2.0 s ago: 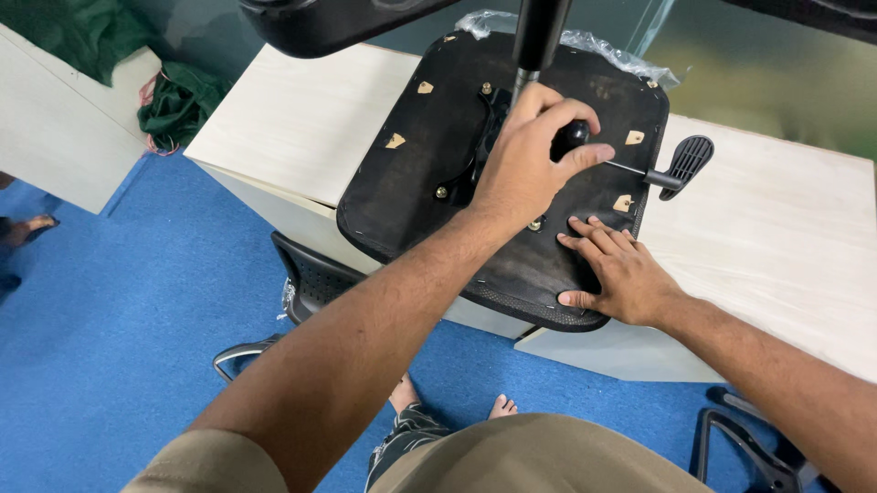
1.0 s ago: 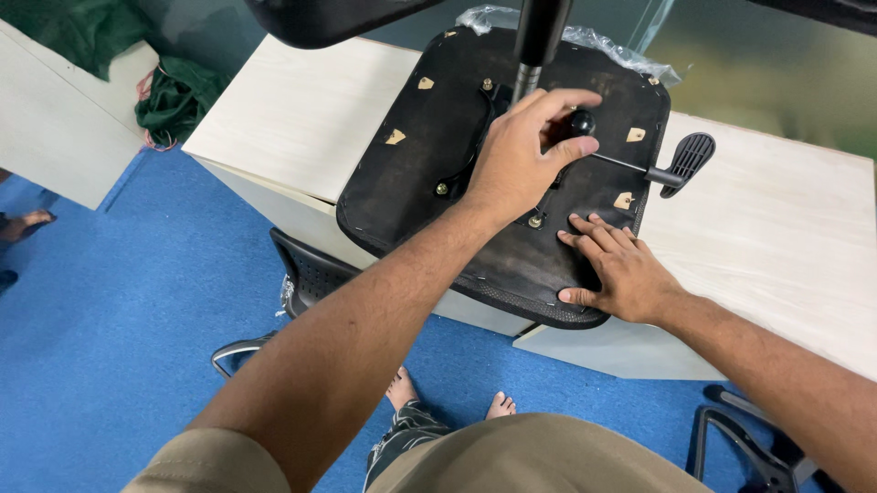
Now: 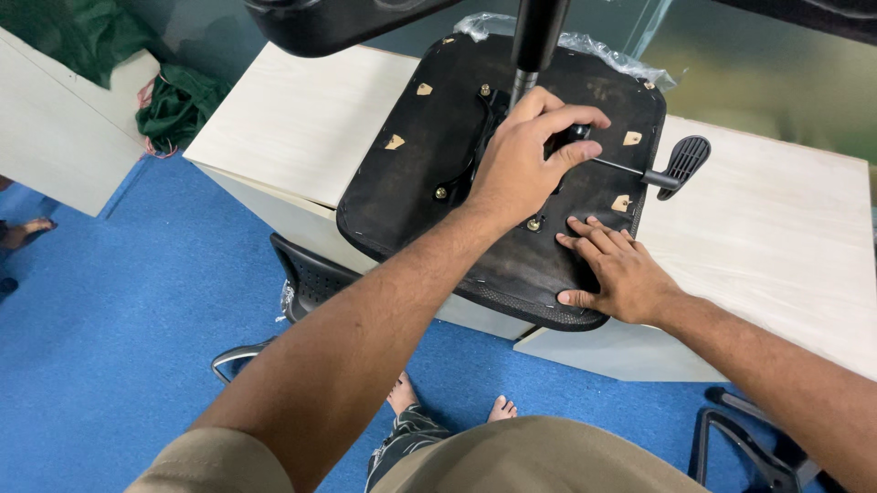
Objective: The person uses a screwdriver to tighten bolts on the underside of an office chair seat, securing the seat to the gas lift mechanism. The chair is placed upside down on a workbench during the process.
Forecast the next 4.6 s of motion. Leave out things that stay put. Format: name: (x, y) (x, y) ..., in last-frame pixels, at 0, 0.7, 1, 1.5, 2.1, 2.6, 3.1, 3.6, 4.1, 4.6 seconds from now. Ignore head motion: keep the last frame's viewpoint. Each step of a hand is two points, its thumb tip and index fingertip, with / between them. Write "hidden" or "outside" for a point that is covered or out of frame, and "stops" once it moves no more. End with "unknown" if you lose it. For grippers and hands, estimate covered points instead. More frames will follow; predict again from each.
black-handled screwdriver: (575, 138) (573, 157) (579, 158) (580, 158) (580, 156) (586, 166) (572, 175) (571, 173) (586, 168) (581, 168)
left hand: (592, 155)/(601, 125) (580, 153)/(606, 115) (504, 171)/(499, 130) (463, 223)/(432, 177) (461, 219)/(431, 174) unknown
right hand: (558, 302)/(562, 237) (573, 168)/(569, 141) (576, 161)/(574, 126) (593, 136)/(600, 123) (596, 142)/(610, 128) (600, 127)/(618, 125) (580, 141)/(599, 135) (590, 145)/(615, 143) (599, 135)/(642, 147) (588, 140)/(635, 139)

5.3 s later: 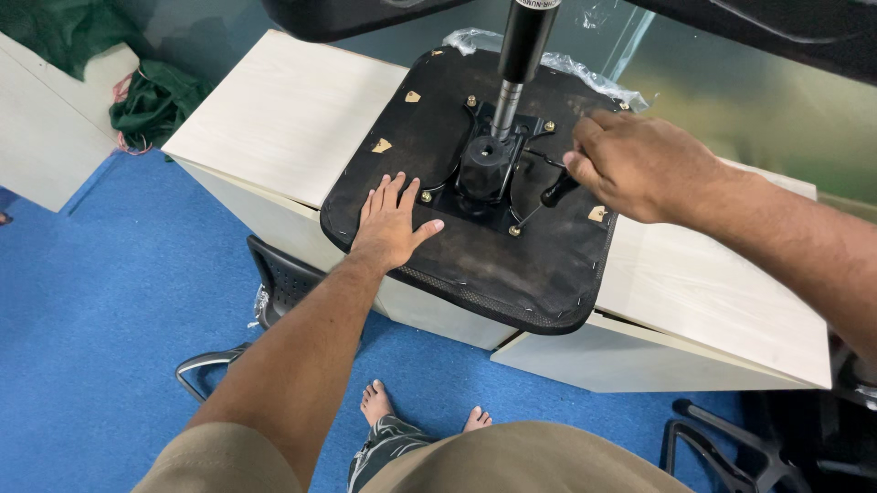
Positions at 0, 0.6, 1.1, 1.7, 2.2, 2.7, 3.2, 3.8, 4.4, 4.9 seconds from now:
right hand: (564, 157)/(590, 155) (580, 159)/(617, 160) (559, 159)/(593, 133) (568, 161)/(606, 162) (568, 166)/(600, 164) (572, 171)/(593, 166) (568, 178)/(581, 162) (573, 176)/(595, 163) (574, 168)/(595, 157) (578, 176)/(597, 169)

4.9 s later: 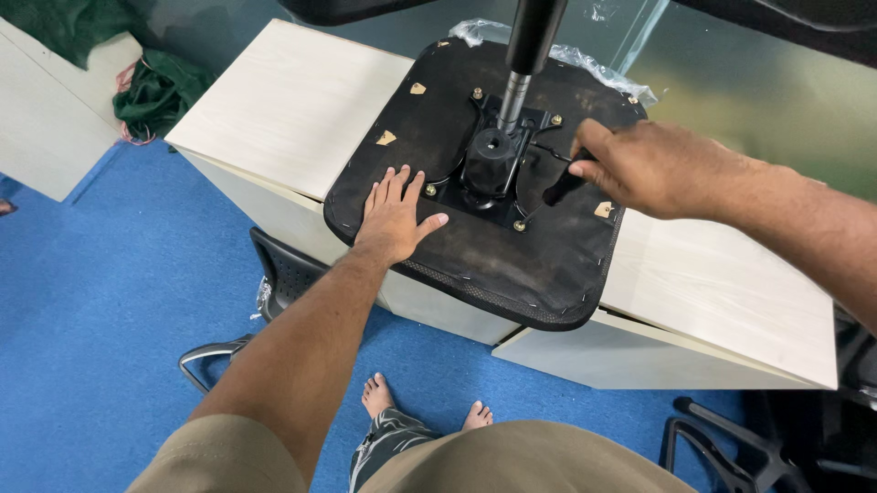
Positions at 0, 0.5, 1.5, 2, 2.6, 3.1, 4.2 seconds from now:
black-handled screwdriver: (566, 182) (571, 178) (574, 173) (572, 181) (566, 182) (557, 184) (584, 158)
left hand: (446, 218)/(417, 173) (445, 219)/(418, 173) (446, 218)/(420, 172) (447, 215)/(419, 172) (449, 213)/(420, 171) (449, 214)/(421, 173) (582, 182)/(587, 142)
right hand: (586, 174)/(604, 167) (589, 171)/(603, 162) (581, 157)/(606, 139) (591, 156)/(628, 163) (581, 165)/(618, 159) (563, 154)/(601, 164) (615, 141)/(591, 187)

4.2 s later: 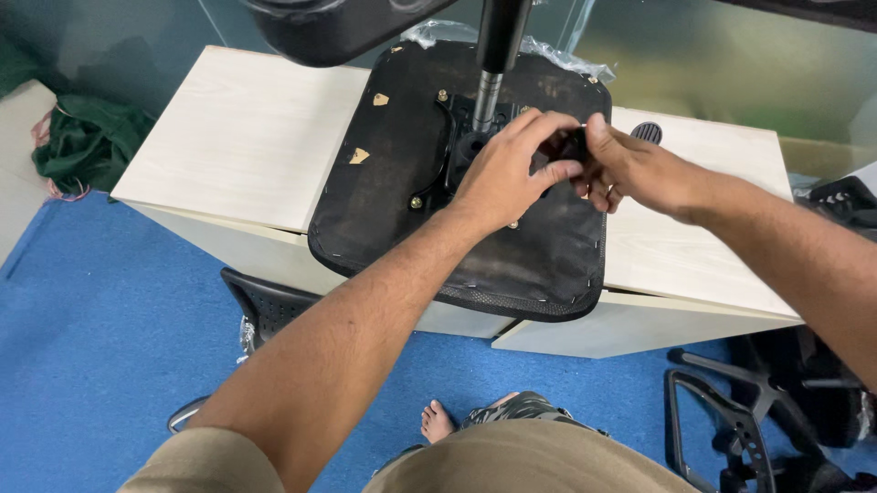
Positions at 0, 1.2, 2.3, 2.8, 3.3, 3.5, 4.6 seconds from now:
black-handled screwdriver: (571, 145) (570, 130) (571, 148) (595, 146) (589, 150) (579, 147) (558, 140)
left hand: (576, 170)/(575, 129) (606, 105)/(582, 156) (591, 111)/(584, 145) (626, 123)/(612, 170) (618, 116)/(609, 157) (606, 120)/(594, 168) (595, 111)/(590, 150)
right hand: (599, 124)/(578, 171) (540, 296)/(569, 213) (535, 292)/(563, 210) (541, 297)/(560, 220) (541, 295)/(552, 213) (537, 296)/(568, 208) (536, 292)/(565, 209)

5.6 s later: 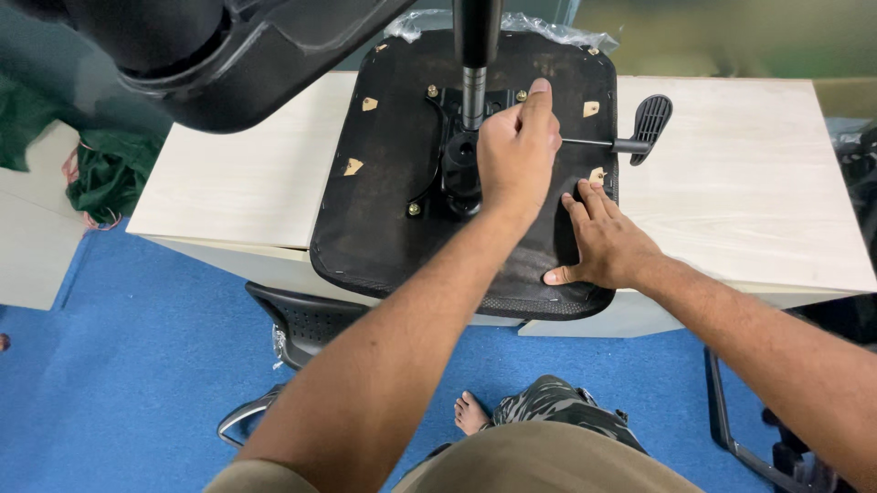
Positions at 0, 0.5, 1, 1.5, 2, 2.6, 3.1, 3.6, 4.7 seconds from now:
black-handled screwdriver: (521, 129) (525, 131) (546, 158) (535, 126) (494, 144) (380, 158) (339, 112) (306, 72) (388, 124)
black star-shaped chair base: (295, 44) (295, 44) (295, 44) (295, 44) (295, 44) (295, 44) (283, 29) (225, 32) (167, 25)
left hand: (543, 82)/(547, 147) (554, 91)/(556, 140) (584, 74)/(560, 136) (565, 83)/(560, 139) (502, 84)/(515, 135) (364, 67)/(373, 110) (398, 59)/(384, 68) (359, 33)/(356, 64) (409, 84)/(422, 133)
right hand: (550, 286)/(573, 195) (549, 284)/(572, 192) (550, 287)/(573, 192) (549, 282)/(572, 191) (546, 283)/(571, 192) (545, 274)/(568, 190) (524, 254)/(556, 186) (536, 264)/(563, 194) (524, 230)/(563, 178)

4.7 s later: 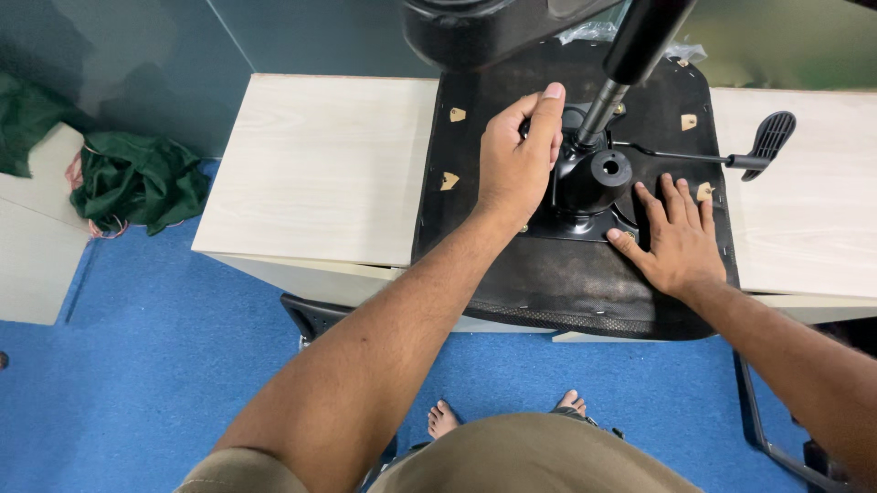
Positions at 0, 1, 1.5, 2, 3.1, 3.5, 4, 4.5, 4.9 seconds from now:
black-handled screwdriver: (525, 130) (525, 132) (535, 123) (561, 149) (562, 136) (563, 132) (540, 182) (554, 158) (565, 137)
left hand: (559, 90)/(560, 139) (561, 95)/(553, 152) (577, 85)/(572, 135) (586, 109)/(575, 147) (566, 94)/(575, 152) (597, 99)/(589, 143) (570, 92)/(545, 139) (566, 94)/(573, 151) (610, 109)/(608, 139)

